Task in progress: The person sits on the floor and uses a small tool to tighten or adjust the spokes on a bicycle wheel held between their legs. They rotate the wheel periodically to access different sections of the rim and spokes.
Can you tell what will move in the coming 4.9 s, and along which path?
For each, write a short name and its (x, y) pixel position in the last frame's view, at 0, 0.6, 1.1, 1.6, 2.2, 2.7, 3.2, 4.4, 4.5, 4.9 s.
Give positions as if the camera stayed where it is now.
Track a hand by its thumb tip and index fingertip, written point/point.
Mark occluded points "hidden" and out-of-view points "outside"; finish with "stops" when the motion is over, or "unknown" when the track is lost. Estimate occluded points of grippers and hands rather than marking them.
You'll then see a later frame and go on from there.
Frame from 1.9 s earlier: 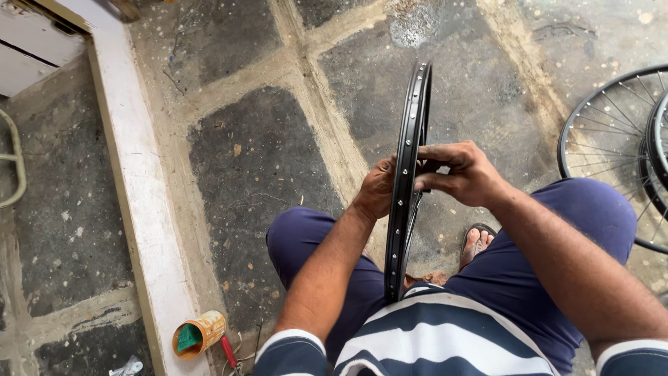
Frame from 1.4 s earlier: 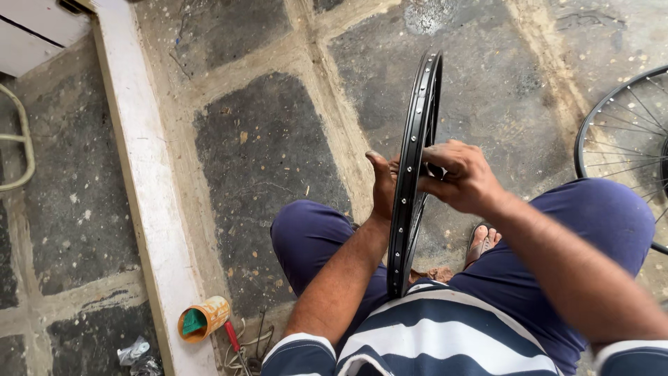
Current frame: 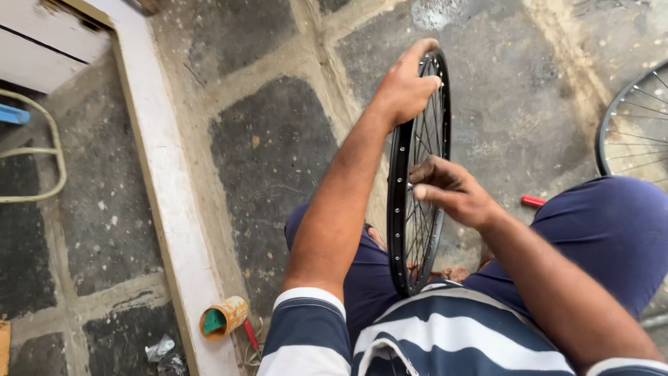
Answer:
black spoked bicycle wheel: (420, 175) (412, 171) (423, 187) (425, 183) (421, 186) (432, 181) (418, 174) (409, 160) (412, 158) (409, 167)
small metal spoke wrench: (411, 187) hidden hidden hidden hidden (398, 186) (417, 175) hidden hidden (416, 166)
left hand: (436, 76)/(437, 31) (426, 80)/(429, 39) (435, 81)/(439, 42) (433, 81)/(436, 48) (430, 84)/(432, 53) (419, 82)/(421, 58) (439, 74)/(442, 44) (433, 176)/(390, 118) (423, 246)/(384, 189) (420, 195)/(387, 137)
right hand: (413, 197)/(421, 184) (402, 185)/(404, 174) (403, 194)/(393, 185) (405, 193)/(415, 179) (397, 194)/(405, 181) (404, 193)/(395, 189) (413, 182)/(404, 168) (420, 169)/(415, 168) (422, 153)/(413, 154) (419, 166)/(417, 154)

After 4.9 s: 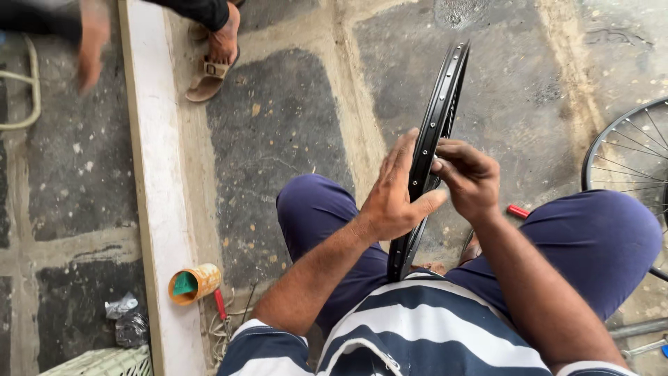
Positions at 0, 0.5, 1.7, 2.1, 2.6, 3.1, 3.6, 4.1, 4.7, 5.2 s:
black spoked bicycle wheel: (429, 162) (428, 164) (429, 176) (428, 185) (424, 174) stops
left hand: (437, 189)/(413, 128) (471, 85)/(469, 39) (466, 88)/(465, 50) (457, 94)/(461, 57) (460, 93)/(462, 57) (459, 95)/(461, 60) (457, 93)/(459, 58) stops
right hand: (437, 163)/(437, 150) (435, 173)/(426, 145) (415, 181)/(403, 166) (426, 180)/(405, 168) (420, 177)/(435, 164) (422, 181)/(428, 159) (432, 170)/(417, 154) (425, 174)/(434, 161) (412, 164)/(435, 163) (419, 179)/(426, 157)

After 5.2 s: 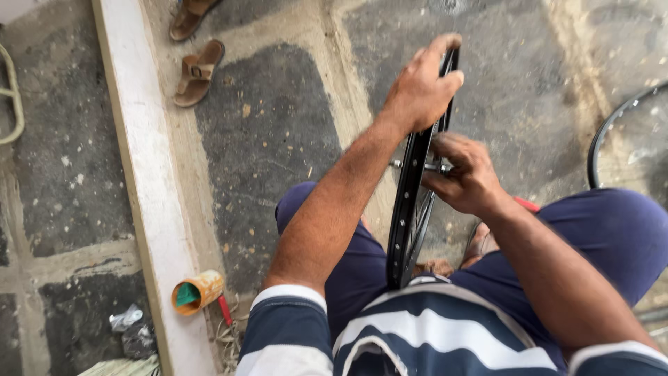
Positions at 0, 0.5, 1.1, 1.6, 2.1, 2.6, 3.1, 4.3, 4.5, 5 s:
small metal spoke wrench: hidden hidden (429, 162) (430, 146) (430, 129) (425, 153) (421, 176) (419, 171) (420, 171) (424, 170)
left hand: (453, 78)/(450, 40) (454, 78)/(452, 41) (454, 76)/(453, 38) (463, 76)/(457, 37) (415, 226)/(389, 168) (459, 71)/(438, 25) (448, 72)/(439, 29) (443, 77)/(441, 39) (444, 73)/(442, 39) (450, 74)/(450, 39)
right hand: (416, 176)/(423, 152) (428, 164)/(415, 151) (427, 167)/(426, 152) (401, 159)/(431, 156) (447, 137)/(439, 131) (417, 158)/(403, 148) (420, 183)/(420, 168) (404, 182)/(394, 169) (414, 178)/(400, 166) (427, 179)/(424, 163)

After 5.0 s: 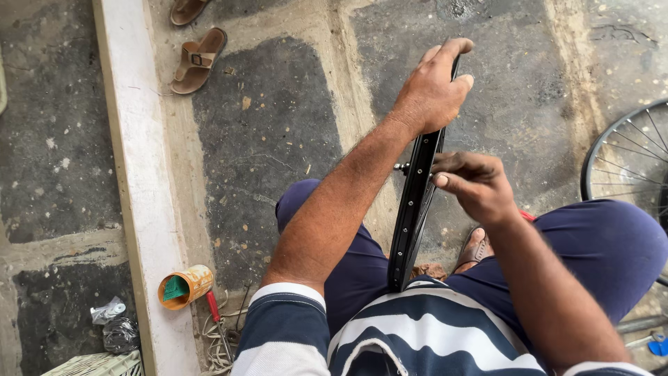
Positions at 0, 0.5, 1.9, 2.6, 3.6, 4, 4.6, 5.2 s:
black spoked bicycle wheel: (422, 170) (418, 175) (432, 172) (437, 164) (433, 173) (438, 168) (436, 180) (435, 175)
small metal spoke wrench: (433, 175) hidden hidden (440, 147) (442, 156) (442, 159) hidden hidden
left hand: (463, 81)/(465, 45) (463, 82)/(467, 47) (466, 121)/(436, 67) (459, 178)/(427, 112) (472, 71)/(470, 39) (472, 73)/(469, 43) (488, 77)/(487, 41) (485, 76)/(490, 44)
right hand: (435, 185)/(432, 169) (419, 183)/(417, 165) (424, 186)/(436, 176) (448, 148)/(440, 141) (438, 165)/(445, 148) (450, 164)/(441, 146) (439, 177)/(422, 163) (421, 164)/(422, 161)

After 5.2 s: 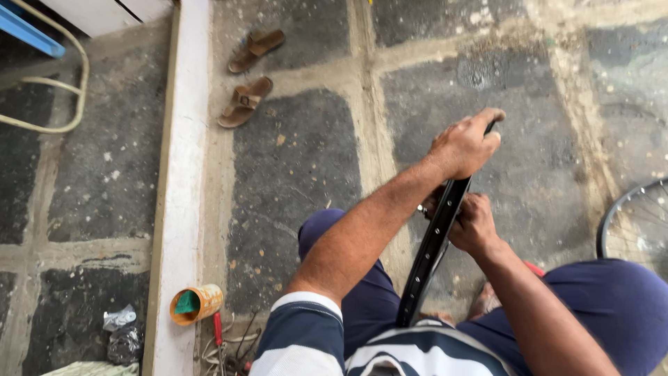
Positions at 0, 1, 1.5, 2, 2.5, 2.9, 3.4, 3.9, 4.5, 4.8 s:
black spoked bicycle wheel: (445, 217) (445, 219) (447, 220) (445, 218) (446, 221) (453, 221) (448, 224) (460, 176) (447, 210) (458, 215)
left hand: (493, 135)/(498, 111) (494, 135)/(498, 116) (494, 138)/(498, 117) (494, 137)/(496, 117) (491, 134)/(493, 113) (475, 133)/(475, 116) (467, 130)/(462, 109) (439, 259)/(428, 203) (420, 208)/(408, 132) (651, 191)/outside
right hand: (433, 205)/(434, 202) (441, 203)/(457, 204) (462, 213)/(447, 192) (462, 210)/(447, 199) (464, 215)/(455, 204) (445, 205)/(441, 187) (431, 209)/(441, 202) (484, 161)/(483, 158) (464, 205)/(446, 193) (454, 207)/(470, 203)

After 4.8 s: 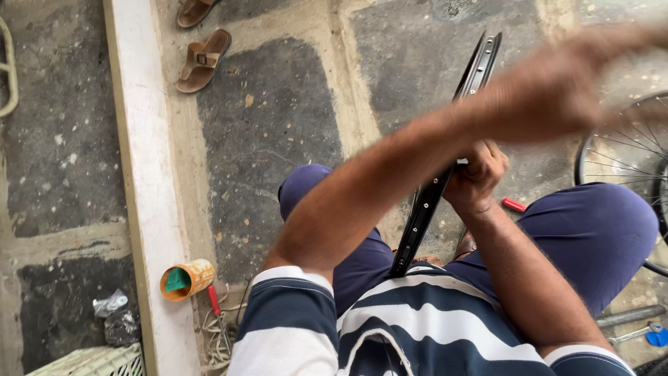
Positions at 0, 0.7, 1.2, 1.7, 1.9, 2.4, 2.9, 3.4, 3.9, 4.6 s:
black spoked bicycle wheel: (440, 162) (442, 161) (444, 157) (437, 161) (431, 165) (422, 167) (423, 165) (431, 171) (428, 167) (435, 142)
left hand: (644, 113)/outside (485, 60)/(503, 17) (470, 48)/outside (467, 61)/(472, 10) (471, 71)/(475, 24) (463, 80)/(473, 33) (467, 73)/(475, 29) (475, 80)/(484, 39) (466, 75)/(482, 35) (427, 226)/(409, 169)
right hand: (436, 154)/(452, 148) (439, 167)/(419, 148) (448, 163)/(446, 139) (429, 160)/(441, 150) (423, 178)/(415, 162) (407, 173)/(426, 165) (437, 180)/(421, 158) (424, 182)/(409, 168) (450, 163)/(415, 153) (438, 142)/(430, 141)

